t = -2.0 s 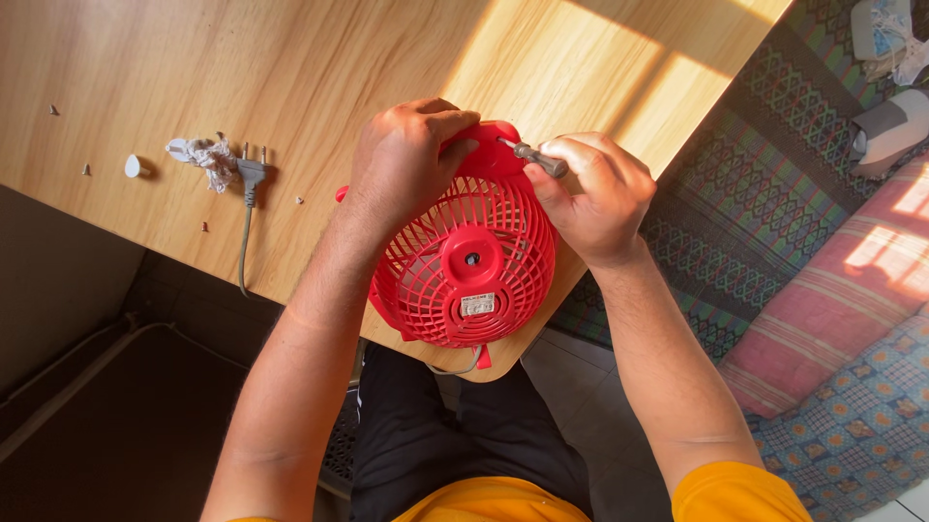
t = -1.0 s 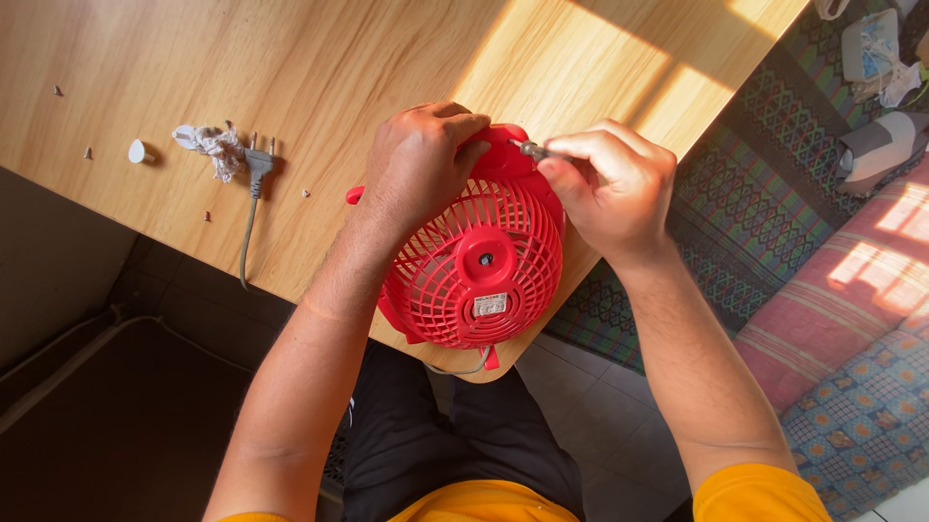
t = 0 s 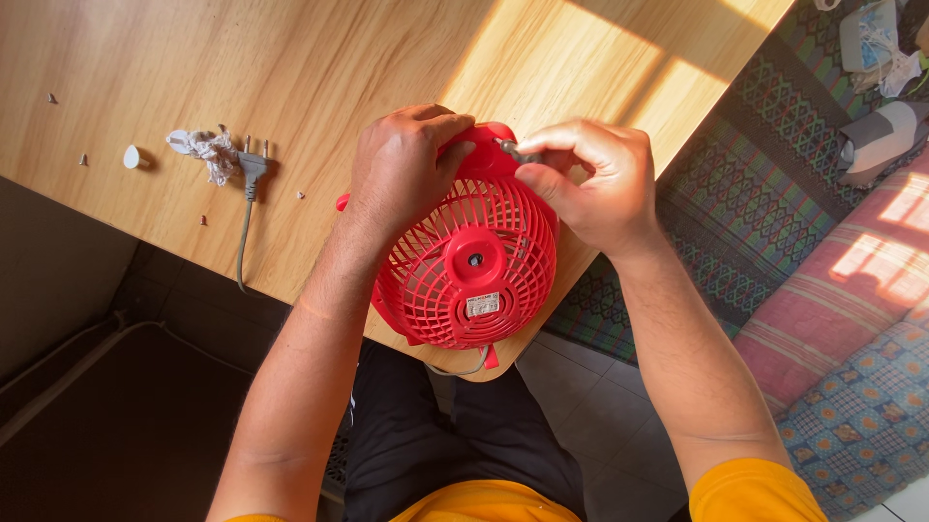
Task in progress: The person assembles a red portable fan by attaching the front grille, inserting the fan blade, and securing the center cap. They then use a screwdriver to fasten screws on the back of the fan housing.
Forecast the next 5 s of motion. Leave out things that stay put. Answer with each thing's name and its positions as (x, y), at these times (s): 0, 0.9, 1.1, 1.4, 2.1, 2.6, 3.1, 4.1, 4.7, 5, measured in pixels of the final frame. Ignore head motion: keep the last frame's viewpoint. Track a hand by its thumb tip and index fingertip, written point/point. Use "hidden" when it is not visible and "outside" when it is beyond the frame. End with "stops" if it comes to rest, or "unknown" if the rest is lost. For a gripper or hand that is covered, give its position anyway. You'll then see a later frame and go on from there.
red portable fan: (463, 242) (461, 243) (460, 246) (449, 254) stops
small dark-handled screwdriver: (528, 157) (523, 156) (518, 162) (483, 173) (456, 171) (467, 176) (457, 178) (463, 189) (458, 187) (463, 177)
left hand: (470, 145)/(468, 123) (461, 145)/(458, 124) (455, 150)/(454, 126) (428, 162)/(422, 139) (441, 185)/(433, 147) (458, 184)/(458, 140) (450, 181)/(445, 157) (453, 186)/(451, 146) (417, 187)/(416, 138) (447, 182)/(446, 151)
right hand: (524, 163)/(527, 146) (517, 177)/(513, 156) (514, 173)/(521, 150) (471, 190)/(483, 173) (417, 184)/(467, 157) (453, 191)/(463, 163) (434, 199)/(445, 162) (448, 199)/(447, 176) (422, 189)/(490, 202) (416, 193)/(494, 187)

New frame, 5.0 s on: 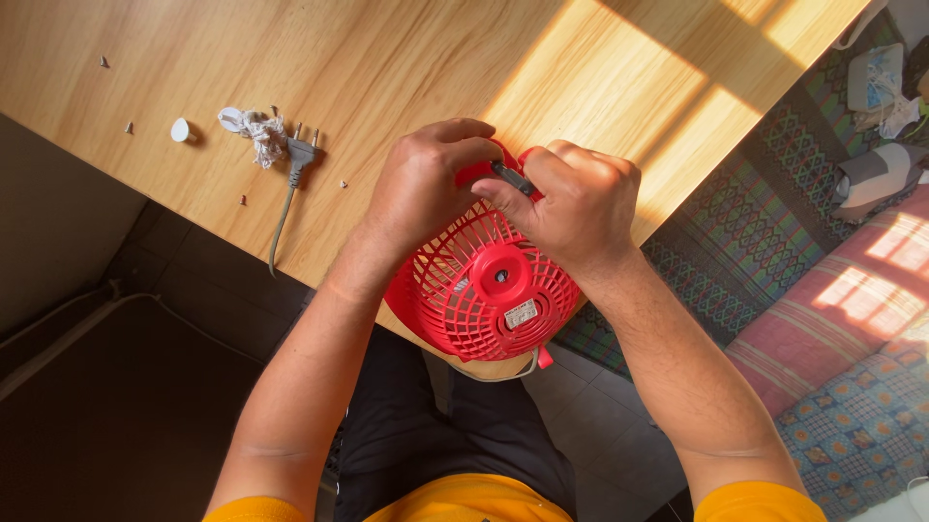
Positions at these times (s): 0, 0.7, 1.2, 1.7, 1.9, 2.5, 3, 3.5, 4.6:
small dark-handled screwdriver: (517, 180) (525, 189) (521, 177) (516, 192) (513, 195) (607, 199) (596, 201) (580, 200) (578, 192)
left hand: (492, 182)/(497, 151) (501, 187)/(506, 156) (508, 189)/(516, 145) (487, 172)/(489, 144) (487, 174)/(488, 145) (500, 180)/(503, 140) (518, 184)/(528, 158) (514, 190)/(527, 163) (542, 197)/(550, 160)
right hand: (471, 190)/(544, 192) (508, 200)/(544, 192) (520, 197)/(522, 179) (491, 200)/(532, 204) (478, 198)/(545, 214) (608, 193)/(626, 197) (590, 197)/(611, 199) (556, 212)/(584, 199) (551, 198)/(610, 216)

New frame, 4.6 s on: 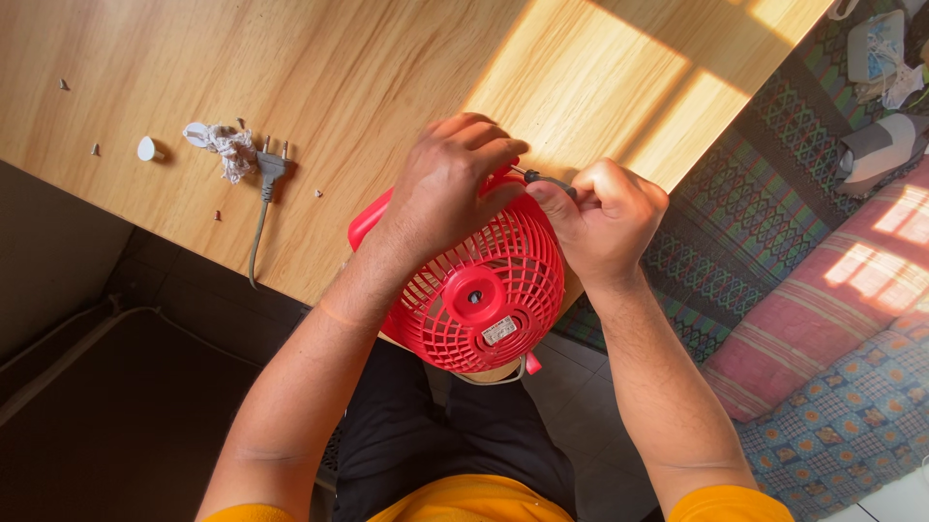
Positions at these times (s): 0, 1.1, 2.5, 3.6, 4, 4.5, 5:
left hand: (517, 191)/(522, 152) (544, 199)/(541, 178) (539, 203)/(539, 180) (536, 205)/(544, 172) (534, 201)/(548, 178) (463, 183)/(451, 147) (465, 194)/(455, 158)
right hand: (523, 192)/(587, 207) (536, 184)/(570, 195) (517, 205)/(567, 195) (530, 202)/(551, 196) (531, 202)/(559, 187) (534, 199)/(545, 181) (534, 178)/(558, 181)

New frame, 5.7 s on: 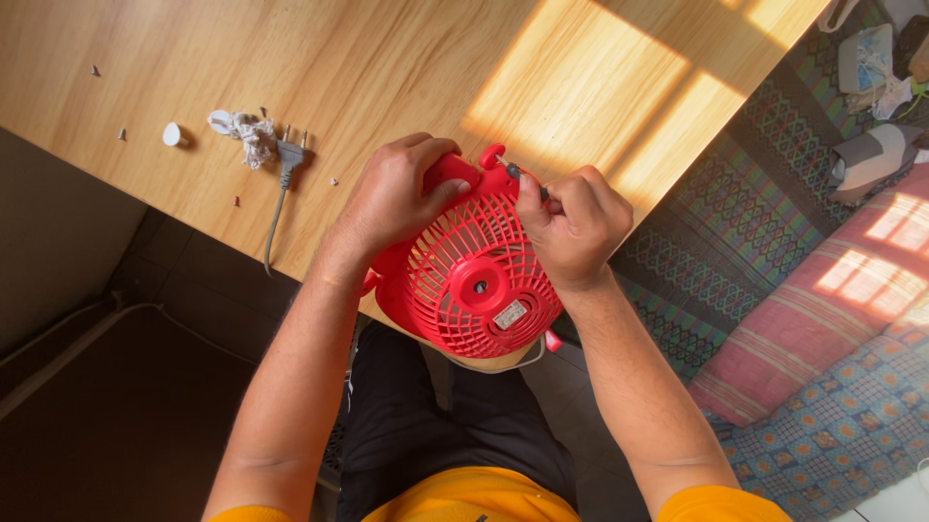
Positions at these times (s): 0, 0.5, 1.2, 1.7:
red portable fan: (467, 261) (466, 264) (467, 261) (498, 269)
small dark-handled screwdriver: (531, 184) (525, 173) (529, 188) (653, 249)
right hand: (525, 173)/(555, 202) (513, 175)/(533, 166) (518, 186)/(534, 181) (673, 257)/(670, 253)

